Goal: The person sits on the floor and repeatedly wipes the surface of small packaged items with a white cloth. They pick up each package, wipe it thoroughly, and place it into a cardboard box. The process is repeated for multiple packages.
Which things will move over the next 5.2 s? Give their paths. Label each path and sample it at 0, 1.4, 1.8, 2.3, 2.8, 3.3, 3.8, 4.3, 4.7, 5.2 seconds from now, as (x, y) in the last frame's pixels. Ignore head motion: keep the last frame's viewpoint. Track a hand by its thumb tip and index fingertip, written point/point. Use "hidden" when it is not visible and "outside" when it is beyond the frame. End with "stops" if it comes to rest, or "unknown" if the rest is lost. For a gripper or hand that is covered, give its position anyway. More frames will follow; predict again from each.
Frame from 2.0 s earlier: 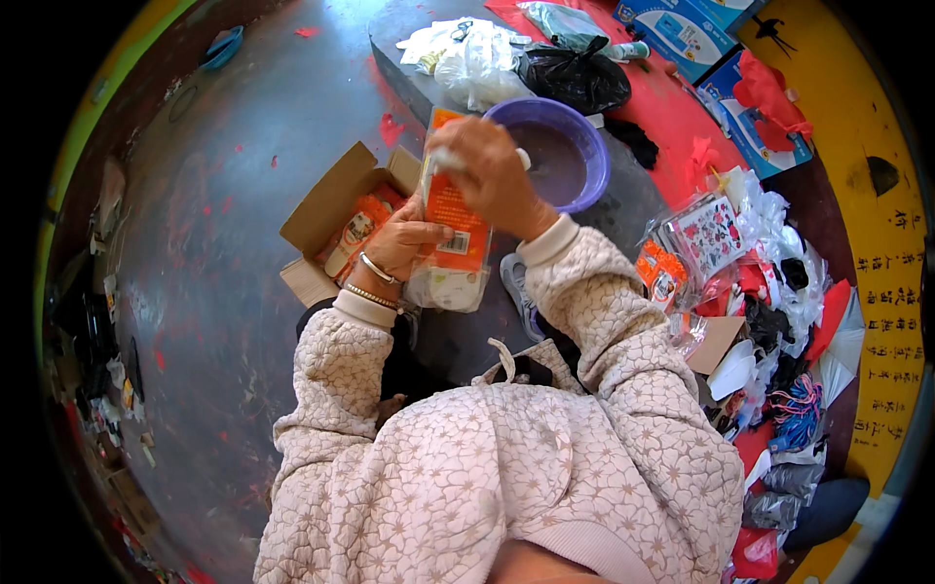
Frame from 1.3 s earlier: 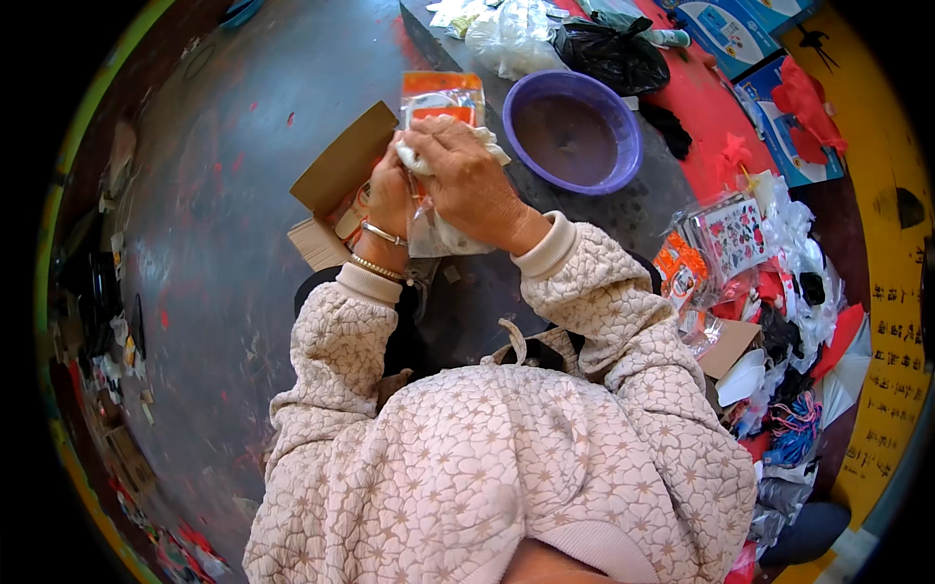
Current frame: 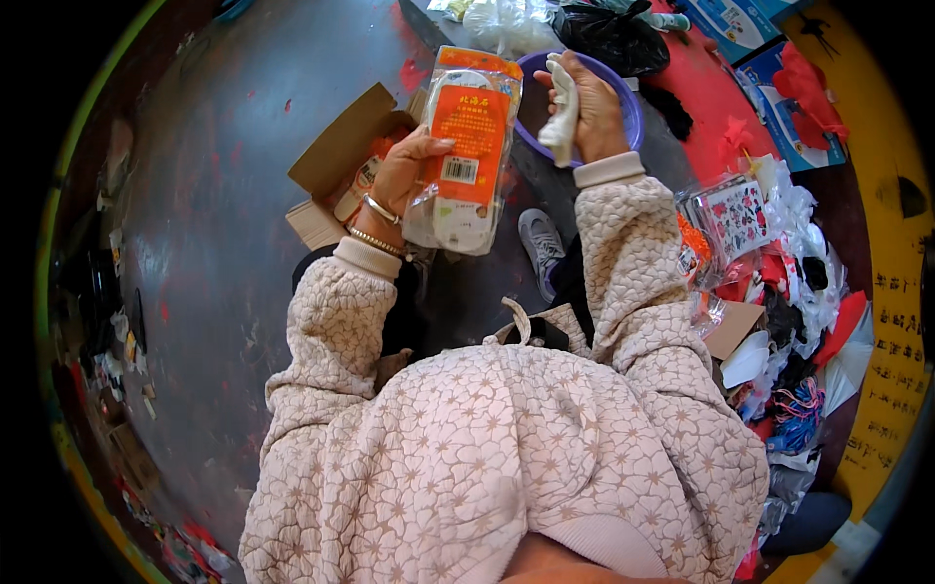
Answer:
orange and clear insole package: (465, 150) (503, 94) (477, 103) (519, 154) (539, 128) (518, 131) (487, 74) (447, 145) (485, 195) (469, 199)
white cloth: (560, 112) (557, 128) (604, 107) (471, 103) (459, 137) (617, 103) (552, 153) (585, 109) (519, 63) (486, 89)
left hand: (450, 146)/(470, 120) (435, 119)/(460, 96) (437, 124)/(440, 99) (476, 165)/(484, 130) (469, 150)/(481, 120) (429, 142)/(447, 103) (378, 107)/(427, 71) (439, 124)/(448, 87) (493, 180)/(512, 147) (475, 175)/(492, 145)
right hand: (561, 55)/(551, 63) (567, 76)/(562, 77) (624, 66)/(619, 67) (480, 98)/(476, 92) (477, 113)/(467, 105) (630, 69)/(594, 78) (569, 77)/(564, 79) (616, 67)/(606, 66) (514, 74)/(510, 63) (488, 93)/(487, 79)

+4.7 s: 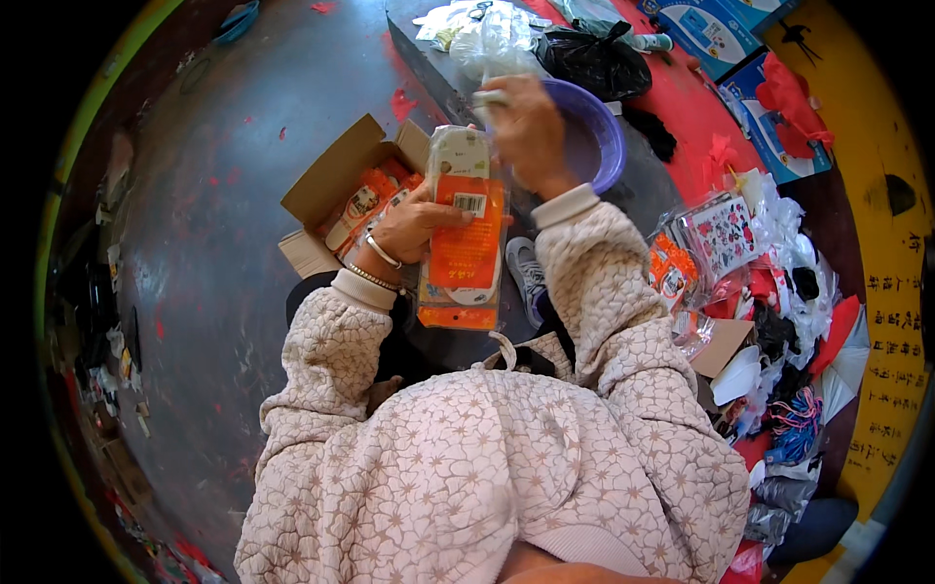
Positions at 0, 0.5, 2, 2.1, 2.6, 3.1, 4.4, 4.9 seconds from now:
orange and clear insole package: (463, 228) (448, 232) (449, 200) (453, 193) (475, 163) (459, 200) (457, 226) (458, 232)
white cloth: (494, 96) (462, 124) (557, 132) (567, 138) (530, 165) (473, 175) (502, 110) (532, 179)
left hand: (470, 214)/(488, 179) (453, 209)/(469, 179) (441, 199)/(448, 138) (440, 189)/(446, 127) (450, 172)/(421, 116) (454, 195)/(446, 117) (457, 210)/(468, 144) (459, 215)/(474, 155)
right hand: (489, 107)/(485, 96) (464, 128)/(463, 113) (555, 85)/(550, 94) (576, 82)/(558, 95) (508, 107)/(509, 104) (464, 126)/(448, 133) (495, 108)/(492, 94) (480, 148)/(478, 152)

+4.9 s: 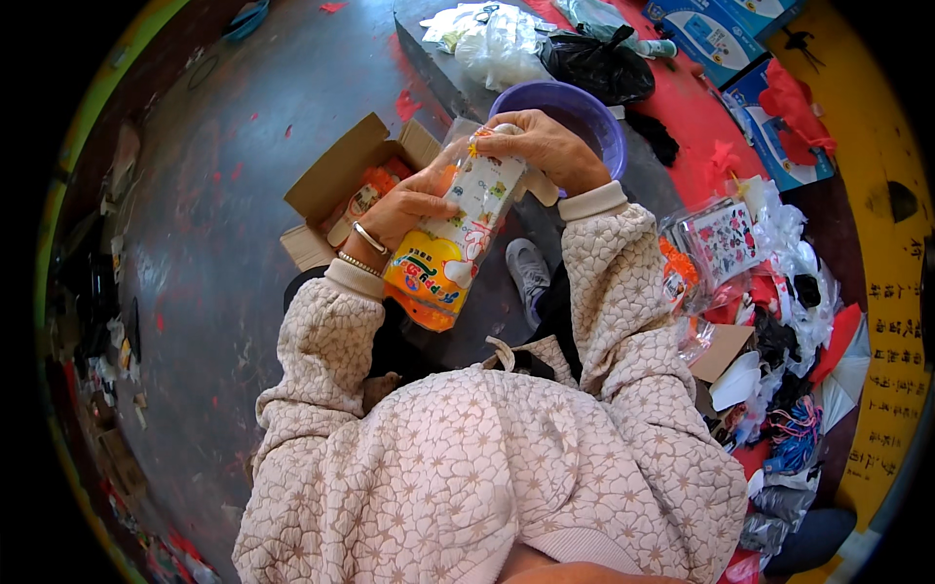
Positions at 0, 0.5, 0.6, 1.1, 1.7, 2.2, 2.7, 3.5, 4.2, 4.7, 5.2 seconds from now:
orange and clear insole package: (457, 226) (420, 93) (390, 137) (385, 131) (395, 106) (410, 115) (443, 127) (448, 135) (429, 127) stops
white cloth: (532, 175) (479, 164) (461, 186) (501, 179) (478, 196) (520, 118) (513, 129) (503, 89) (478, 168) (546, 124) (473, 153)
left hand: (458, 209)/(476, 151) (435, 142)/(449, 122) (418, 127)/(433, 105) (423, 146)/(446, 115) (409, 137)/(425, 109) (404, 132)/(414, 108) (418, 138)/(454, 126) (424, 144)/(451, 134) (411, 134)/(443, 126) (399, 131)/(439, 120) (440, 141)/(449, 127)
right hand: (481, 143)/(479, 149) (511, 102)/(505, 98) (476, 124)/(469, 121) (465, 136)/(471, 149) (458, 130)/(451, 143) (530, 99)/(533, 75) (519, 103)/(518, 75) (503, 92)/(501, 81) (485, 120)/(487, 120) (574, 83)/(570, 77) (511, 100)/(495, 101)

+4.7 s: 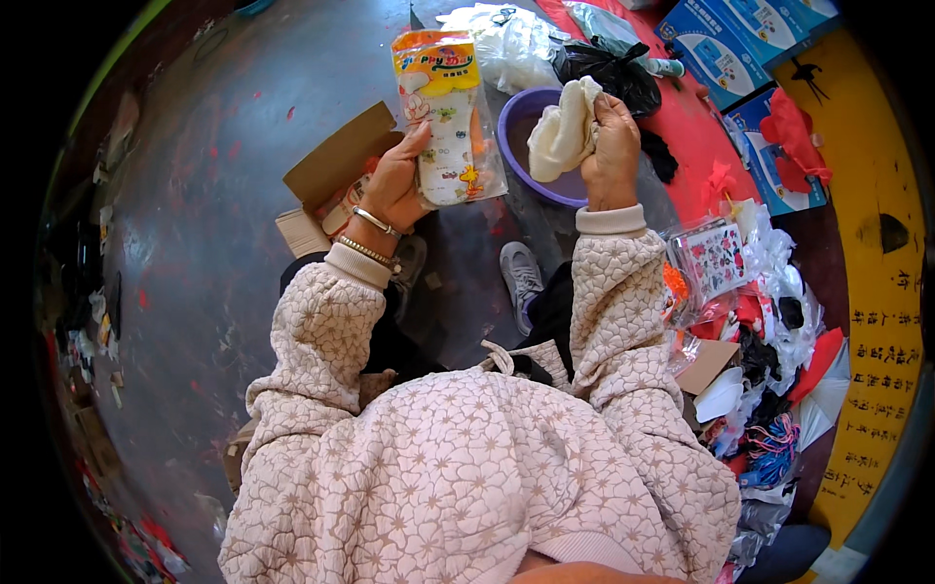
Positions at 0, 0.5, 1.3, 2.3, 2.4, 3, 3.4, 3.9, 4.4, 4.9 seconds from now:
orange and clear insole package: (449, 118) (453, 115) (455, 129) (454, 129) (456, 130) (511, 120) (480, 109) (504, 136) (481, 111) (504, 144)
white cloth: (562, 131) (489, 151) (552, 99) (545, 142) (541, 142) (549, 154) (598, 138) (425, 134) (593, 132) (575, 151)
left hand: (420, 120)/(460, 115) (460, 135)/(468, 123) (435, 126)/(472, 122) (425, 123)/(469, 122) (427, 124)/(470, 123) (426, 127)/(463, 124) (438, 133)/(456, 118) (444, 150)/(464, 136) (420, 149)/(437, 130) (426, 136)/(460, 119)
right hand: (595, 94)/(591, 89) (533, 104)/(517, 103) (514, 126)/(522, 114) (569, 112)/(549, 116) (568, 110)/(545, 114) (559, 110)/(555, 104) (623, 121)/(618, 120) (445, 159)/(436, 133) (609, 113)/(597, 112) (566, 112)/(558, 95)

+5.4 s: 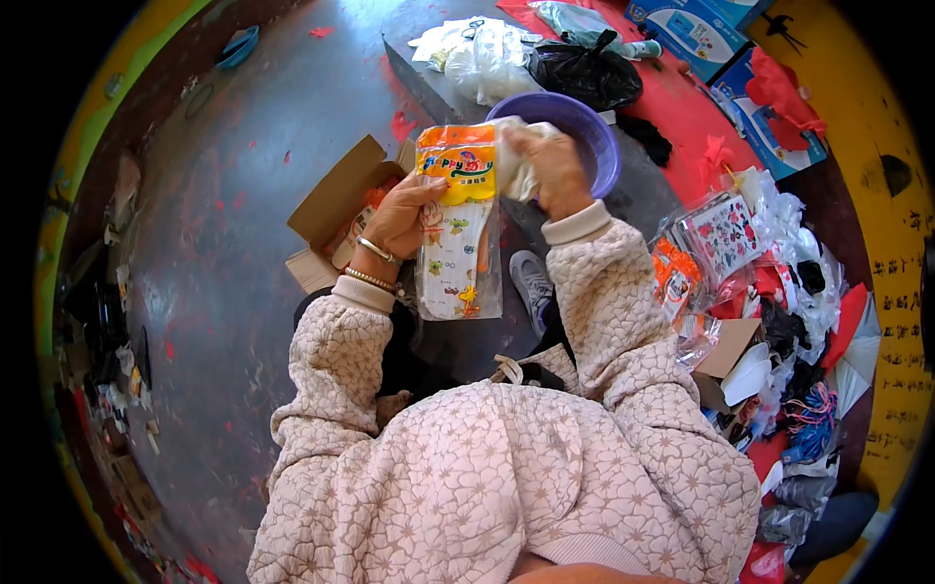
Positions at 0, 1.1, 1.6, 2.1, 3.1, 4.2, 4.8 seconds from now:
orange and clear insole package: (459, 220) (420, 211) (410, 203) (406, 199) (461, 209) (411, 176) (447, 169)
white cloth: (516, 158) (483, 139) (494, 142) (389, 203) (523, 125) (526, 153) (494, 153)
left hand: (446, 178)/(460, 166) (385, 157)/(418, 149) (355, 151)/(399, 137) (361, 155)/(403, 142) (443, 187)/(467, 174) (395, 162)/(405, 147) (434, 177)/(447, 158)
right hand: (510, 128)/(509, 128) (485, 151)/(482, 138) (526, 108)/(499, 111) (405, 244)/(390, 215) (495, 123)/(497, 121) (548, 120)/(542, 118) (470, 155)/(471, 153)

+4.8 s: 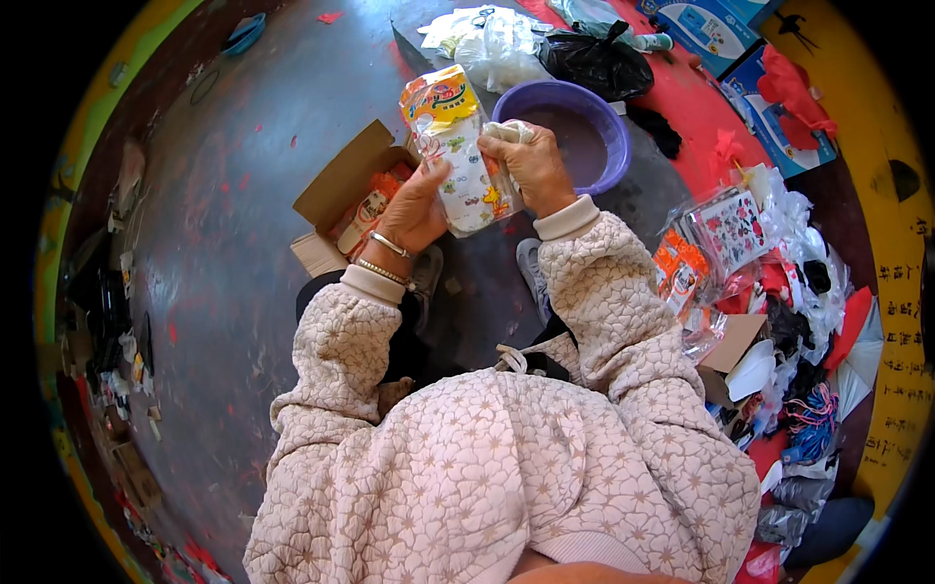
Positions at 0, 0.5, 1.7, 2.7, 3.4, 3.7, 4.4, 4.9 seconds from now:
orange and clear insole package: (459, 152) (456, 152) (539, 126) (482, 114) (440, 138) (452, 187) (336, 177) (383, 193)
white cloth: (507, 137) (528, 99) (568, 162) (610, 119) (449, 198) (478, 235) (498, 216) (464, 220)
left hand: (446, 159)/(459, 141) (446, 163)/(446, 143) (413, 141)/(458, 145) (369, 164)/(414, 130) (386, 211)/(392, 191) (422, 231)/(431, 223) (307, 206)/(311, 200) (354, 216)/(360, 221)
right hand: (482, 138)/(483, 136) (523, 105)/(526, 92) (581, 110)/(580, 102) (580, 149)/(591, 140) (461, 141)/(451, 129) (473, 159)/(465, 159) (497, 175)/(487, 178) (460, 187)/(458, 191)

